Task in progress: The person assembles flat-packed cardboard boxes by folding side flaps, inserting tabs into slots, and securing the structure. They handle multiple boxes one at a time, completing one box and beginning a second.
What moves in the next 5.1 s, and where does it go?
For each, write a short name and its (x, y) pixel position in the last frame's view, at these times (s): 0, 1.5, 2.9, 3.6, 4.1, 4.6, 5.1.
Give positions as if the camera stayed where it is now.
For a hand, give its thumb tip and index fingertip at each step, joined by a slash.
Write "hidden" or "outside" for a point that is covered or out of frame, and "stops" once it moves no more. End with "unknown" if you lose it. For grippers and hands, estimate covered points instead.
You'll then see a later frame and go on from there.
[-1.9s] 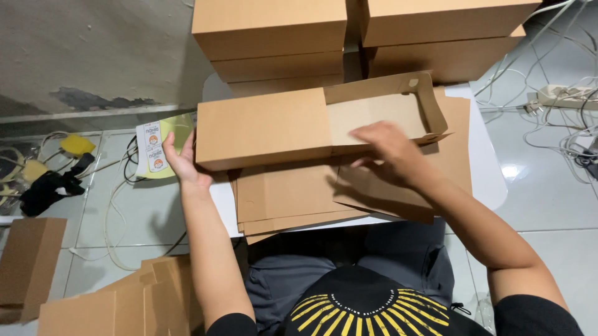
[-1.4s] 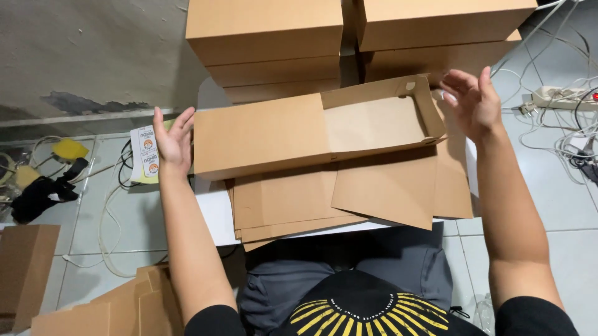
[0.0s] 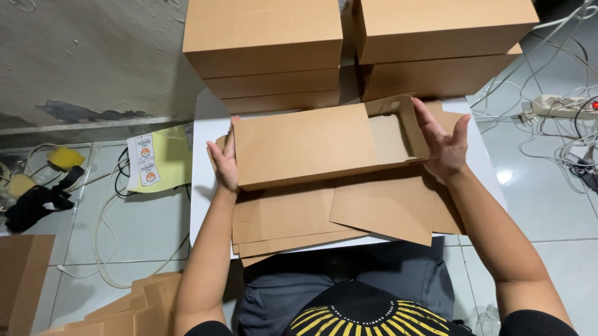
brown cardboard box sleeve: (304, 146) (332, 133) (319, 131) (335, 122) (344, 128) (359, 131) (366, 136)
left hand: (206, 143)/(234, 119) (244, 131)/(259, 107) (249, 140)/(251, 141) (268, 146)/(265, 127) (275, 146)/(256, 112) (284, 145)/(276, 123) (292, 154)/(291, 152)
right hand: (474, 117)/(408, 97) (431, 122)/(390, 98) (394, 120)/(397, 108) (385, 142)/(395, 109) (402, 124)/(404, 94) (442, 104)/(415, 98) (441, 100)/(411, 96)

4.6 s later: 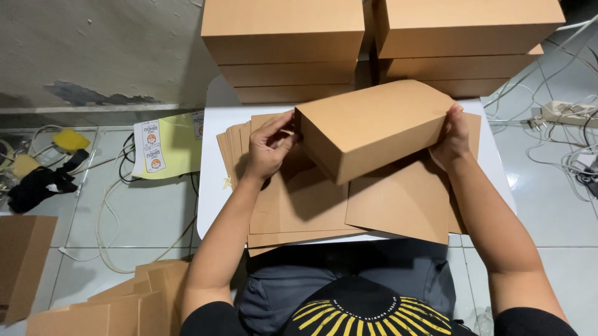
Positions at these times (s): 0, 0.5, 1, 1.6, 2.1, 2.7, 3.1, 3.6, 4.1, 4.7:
brown cardboard box sleeve: (374, 126) (380, 131) (356, 122) (358, 128) (337, 127) (315, 128) (256, 129) (253, 123) stops
cardboard tray blank with flaps: (301, 191) (301, 191) (301, 191) (301, 191) (301, 191) (301, 191) (301, 191) (301, 191) (301, 191) (314, 188)
left hand: (298, 136)/(292, 113) (306, 145)/(304, 143) (264, 117)/(265, 102) (260, 120)/(256, 107) (273, 133)/(270, 129) (222, 144)/(236, 133) (212, 152)/(206, 148) (210, 153)/(176, 144) (301, 246)/(293, 199) (302, 248)/(297, 227)
right hand: (460, 102)/(431, 96) (459, 98)/(428, 94) (424, 132)/(416, 96) (414, 119)/(411, 105) (398, 116)/(393, 112) (378, 115)/(376, 113) (309, 127)/(312, 106) (319, 187)/(330, 128) (336, 225)/(325, 179) (331, 258)/(321, 209)

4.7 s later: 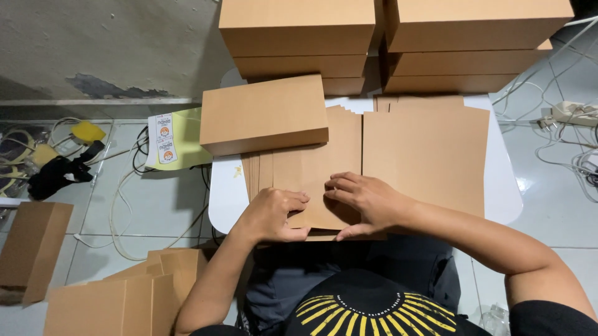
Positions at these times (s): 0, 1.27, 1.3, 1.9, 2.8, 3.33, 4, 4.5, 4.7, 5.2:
cardboard tray blank with flaps: (322, 173) (357, 174) (358, 174) (379, 174) (384, 162) (409, 151) (415, 154) (412, 146) (414, 137) (410, 129)
left hand: (309, 233)/(304, 214) (292, 146)/(290, 145) (293, 147)/(290, 144) (332, 211)/(329, 173) (319, 139)/(319, 120) (306, 138)/(314, 125) (334, 190)/(332, 130) (361, 200)/(353, 170) (366, 174)/(345, 174) (363, 149)/(378, 137)
right hand: (337, 243)/(328, 196) (394, 214)/(387, 215) (396, 215)/(389, 215) (415, 242)/(402, 180) (435, 209)/(420, 203) (470, 158)/(458, 151) (468, 115)/(463, 126) (440, 178)/(441, 136) (438, 204)/(429, 173) (436, 158)/(442, 147)

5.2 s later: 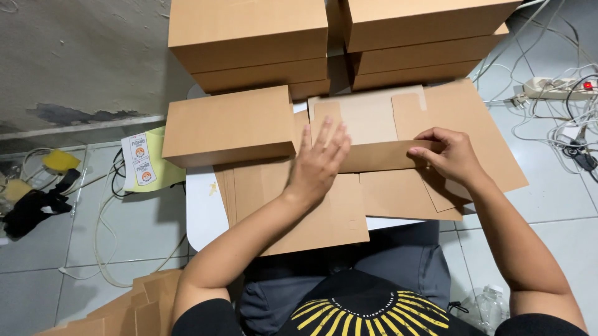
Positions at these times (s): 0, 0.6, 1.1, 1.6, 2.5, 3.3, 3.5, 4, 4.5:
cardboard tray blank with flaps: (372, 133) (371, 132) (371, 130) (367, 130) (365, 132) (372, 133) (385, 141) (408, 152) (443, 148)
left hand: (335, 153)/(348, 139) (350, 172)/(363, 151) (349, 171)/(361, 150) (369, 167)/(376, 143) (376, 169)/(383, 144) (350, 181)/(353, 150) (349, 182)/(355, 165) (339, 173)/(357, 151) (349, 181)/(348, 139)
right hand: (410, 153)/(415, 141) (362, 189)/(374, 144) (362, 192)/(369, 144) (379, 158)/(386, 129) (382, 159)/(379, 133) (419, 123)/(429, 94) (422, 117)/(431, 87) (425, 127)/(427, 118) (496, 152)/(505, 137)

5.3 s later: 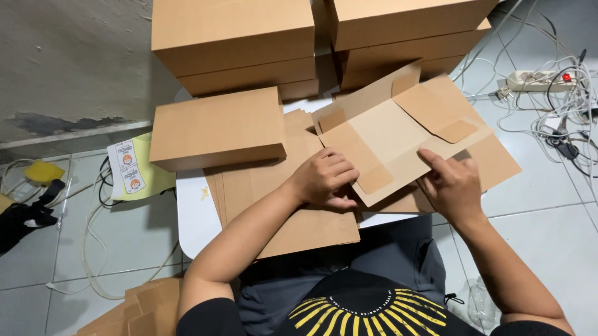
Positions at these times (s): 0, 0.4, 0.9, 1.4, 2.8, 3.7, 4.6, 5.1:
cardboard tray blank with flaps: (397, 133) (402, 132) (380, 124) (381, 112) (382, 109) (397, 110) (393, 140) (395, 153)
left hand: (360, 205)/(354, 178) (362, 207)/(354, 175) (348, 165)/(343, 160) (339, 155)/(353, 134) (358, 173)/(349, 139) (352, 171)/(363, 150) (321, 147)/(333, 159) (348, 157)/(341, 137)
right hand: (433, 171)/(419, 150) (458, 170)/(443, 150) (418, 151)/(415, 149) (390, 133)/(393, 121) (356, 186)/(369, 131) (388, 157)/(394, 118) (432, 127)/(426, 117) (438, 140)/(449, 130)

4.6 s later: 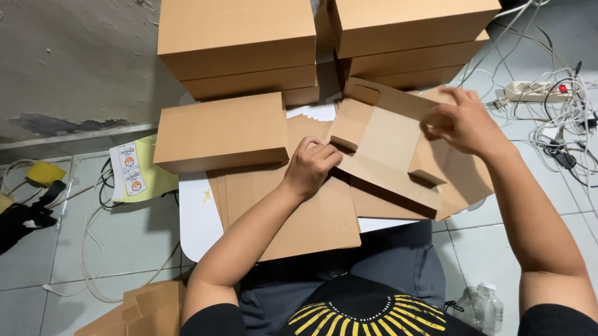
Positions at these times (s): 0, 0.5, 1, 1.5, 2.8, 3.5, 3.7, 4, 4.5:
cardboard tray blank with flaps: (392, 145) (395, 157) (389, 157) (389, 160) (409, 156) (411, 156) (413, 156) (402, 144) (401, 133)
left hand: (322, 150)/(334, 162) (349, 160)/(342, 141) (338, 157)/(333, 142) (343, 148)/(329, 139) (347, 146)/(333, 134) (347, 154)/(356, 134) (349, 152)/(355, 134) (351, 154)/(353, 137) (366, 159)/(365, 151)
right hand: (431, 133)/(425, 123) (437, 146)/(448, 136) (393, 109)/(376, 101) (384, 105)/(382, 99) (354, 157)/(368, 134) (355, 158)/(355, 152) (359, 173)/(372, 145) (380, 198)/(376, 188) (367, 184)/(365, 180)

